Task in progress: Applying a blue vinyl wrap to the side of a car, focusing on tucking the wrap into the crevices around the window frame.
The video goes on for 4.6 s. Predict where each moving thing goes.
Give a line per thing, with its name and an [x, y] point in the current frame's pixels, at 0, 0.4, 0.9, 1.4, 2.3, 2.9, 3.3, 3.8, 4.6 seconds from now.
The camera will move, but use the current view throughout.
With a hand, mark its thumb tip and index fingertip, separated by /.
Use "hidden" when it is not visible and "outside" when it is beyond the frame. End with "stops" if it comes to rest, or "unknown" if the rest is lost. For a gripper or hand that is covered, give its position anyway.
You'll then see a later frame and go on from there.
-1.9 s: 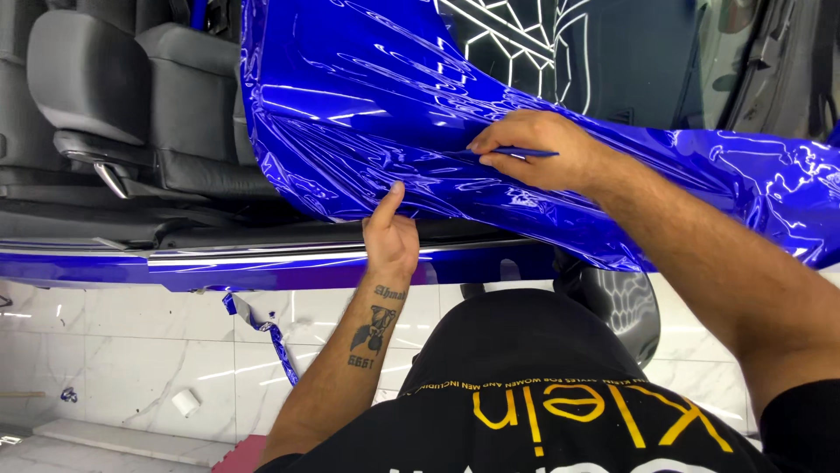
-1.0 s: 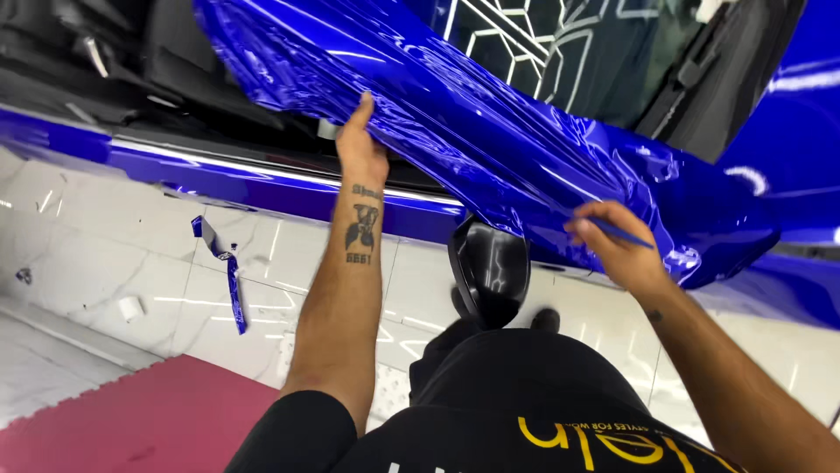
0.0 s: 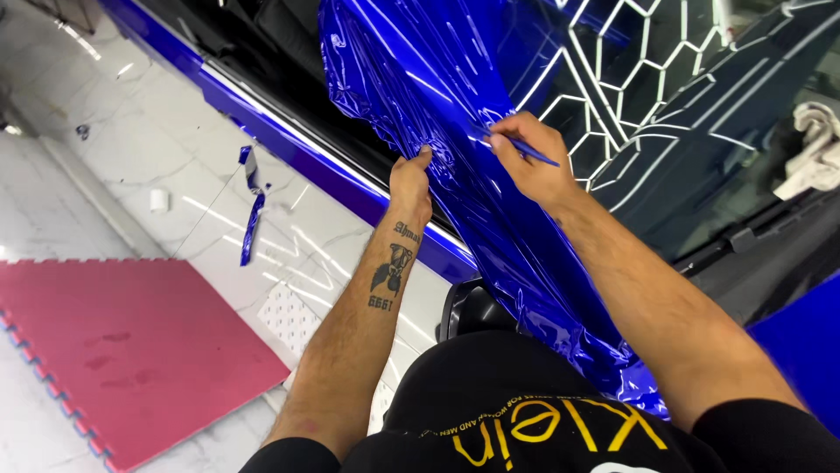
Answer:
blue plastic squeegee tool: [524, 147] [491, 142] [490, 141] [491, 128] [479, 134] [471, 129] [482, 128] [488, 146] [499, 164]
left hand: [424, 156]/[417, 159] [422, 154]/[402, 163] [425, 154]/[415, 158] [425, 156]/[424, 157] [426, 150]/[408, 161] [432, 152]/[417, 160] [446, 153]/[436, 146] [449, 165]/[440, 151] [448, 166]/[441, 148]
right hand: [493, 137]/[489, 131] [469, 130]/[469, 124] [469, 130]/[471, 124] [465, 121]/[467, 118] [453, 126]/[460, 126] [450, 126]/[454, 123] [459, 127]/[463, 122] [462, 142]/[467, 137] [476, 162]/[481, 157]

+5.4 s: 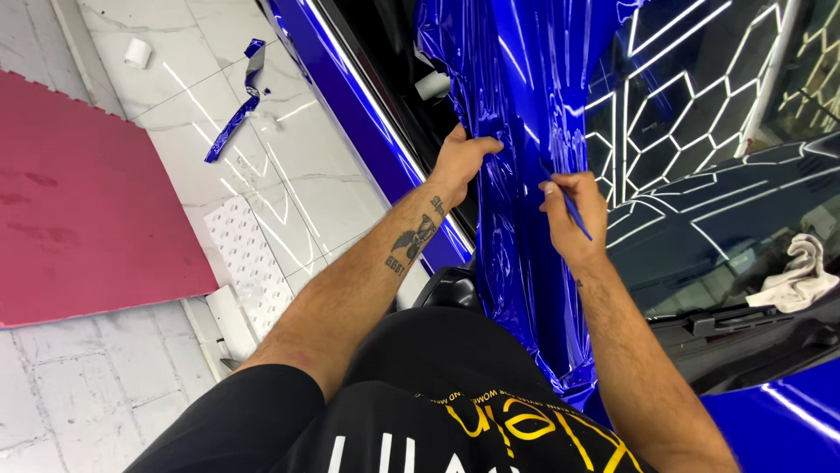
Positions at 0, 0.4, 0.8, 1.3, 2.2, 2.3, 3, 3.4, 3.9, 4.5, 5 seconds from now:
blue plastic squeegee tool: [568, 204] [545, 185] [540, 176] [596, 176] [569, 224] [569, 221] [552, 206] [541, 203] [539, 190] [545, 183] [538, 202]
left hand: [503, 143]/[493, 127] [496, 144]/[488, 131] [495, 144]/[489, 135] [495, 172]/[485, 169] [489, 177]/[486, 180] [490, 177]/[486, 180] [498, 175]/[498, 180] [497, 176]/[498, 180] [501, 174]/[496, 175] [503, 175]/[499, 179] [507, 182]/[500, 178]
right hand: [551, 185]/[553, 181] [527, 171]/[531, 167] [522, 161]/[526, 160] [574, 151]/[574, 146] [548, 207]/[549, 203] [550, 205]/[551, 200] [535, 189]/[537, 184] [527, 183]/[529, 184] [522, 171]/[525, 172] [524, 169]/[529, 165] [520, 189]/[525, 188]

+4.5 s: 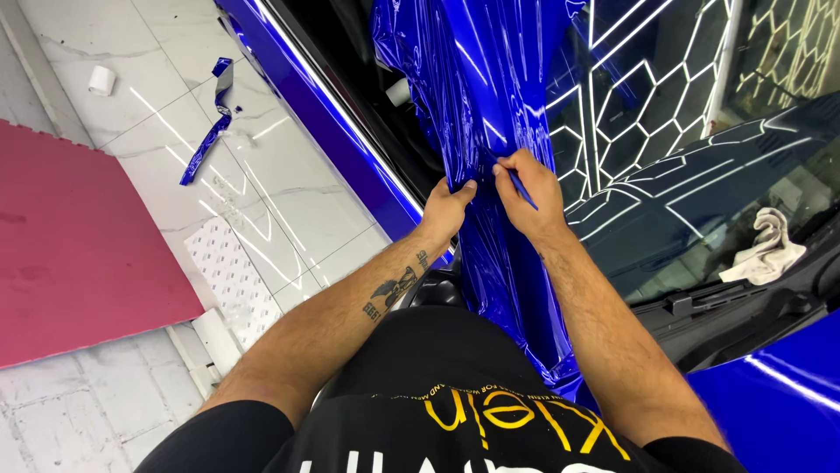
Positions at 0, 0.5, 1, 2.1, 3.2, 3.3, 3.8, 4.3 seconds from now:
blue plastic squeegee tool: [517, 181] [512, 200] [516, 210] [517, 240] [551, 282] [552, 286] [558, 282] [527, 263]
glossy blue vinyl wrap sheet: [496, 181] [496, 180] [499, 187] [506, 196] [512, 231] stops
left hand: [476, 177]/[473, 181] [480, 183]/[474, 180] [479, 189]/[471, 178] [476, 203]/[467, 178] [488, 237]/[481, 237] [484, 238]/[478, 239] [478, 234]/[470, 233] [484, 240]/[472, 232]
right hand: [496, 168]/[500, 165] [493, 188]/[498, 188] [497, 197]/[502, 196] [504, 225]/[507, 227] [534, 268]/[536, 265] [535, 269]/[538, 266] [539, 265]/[542, 262] [509, 249]/[512, 247]

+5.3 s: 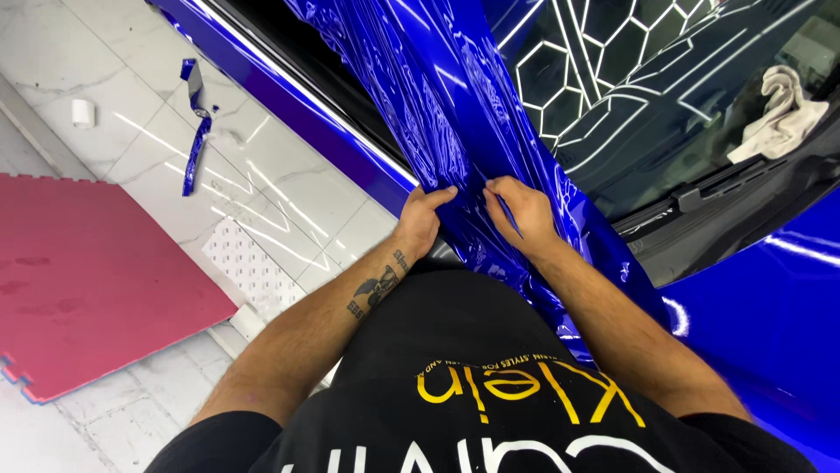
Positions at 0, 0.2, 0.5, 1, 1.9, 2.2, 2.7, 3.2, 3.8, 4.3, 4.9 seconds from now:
blue plastic squeegee tool: [501, 205] [506, 209] [519, 213] [549, 203] [513, 181] [510, 184] [505, 191] [500, 186] [499, 177] [494, 167] [486, 152]
glossy blue vinyl wrap sheet: [482, 164] [483, 166] [485, 163] [484, 160] [480, 155] [479, 155] [479, 152] [476, 149] [477, 152] [472, 149] [470, 148]
left hand: [462, 188]/[456, 173] [465, 189]/[457, 172] [462, 189]/[454, 172] [456, 171]/[446, 169] [446, 147]/[434, 146] [443, 145]/[432, 146] [445, 143]/[436, 145] [444, 145]/[437, 145] [445, 148]/[442, 146] stops
right hand: [482, 193]/[485, 192] [485, 196]/[488, 194] [500, 199]/[501, 191] [534, 194]/[524, 187] [497, 173]/[494, 167] [493, 174]/[492, 170] [488, 181]/[487, 179] [485, 176]/[485, 178] [480, 168]/[482, 170] [475, 161]/[479, 161] [468, 150]/[472, 147]

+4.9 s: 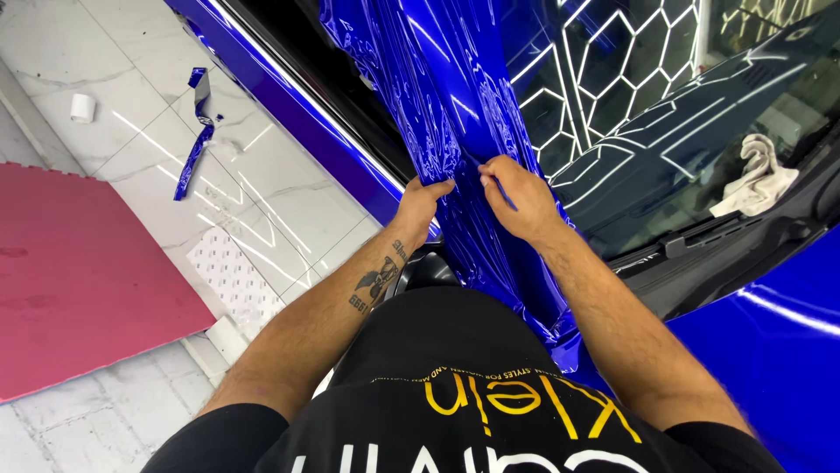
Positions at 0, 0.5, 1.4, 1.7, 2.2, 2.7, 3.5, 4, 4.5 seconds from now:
blue plastic squeegee tool: [496, 183] [496, 173] [568, 268] [535, 230] [524, 239] [533, 252] [535, 261] [525, 251] [523, 250]
glossy blue vinyl wrap sheet: [479, 177] [477, 179] [505, 203] [501, 196] [497, 221] [502, 222] [498, 204] [495, 198] [489, 195]
left hand: [459, 179]/[452, 175] [459, 186]/[452, 178] [484, 216]/[476, 209] [477, 213]/[468, 206] [474, 215]/[470, 204] [473, 215]/[463, 204] [481, 221]/[469, 219] [476, 230]/[463, 219] [476, 235]/[468, 222]
right hand: [479, 179]/[483, 177] [479, 170]/[480, 162] [548, 249]/[553, 243] [517, 217]/[520, 212] [511, 228]/[513, 220] [517, 235]/[516, 231] [513, 248]/[517, 240] [509, 242]/[514, 232] [510, 241]/[511, 232]

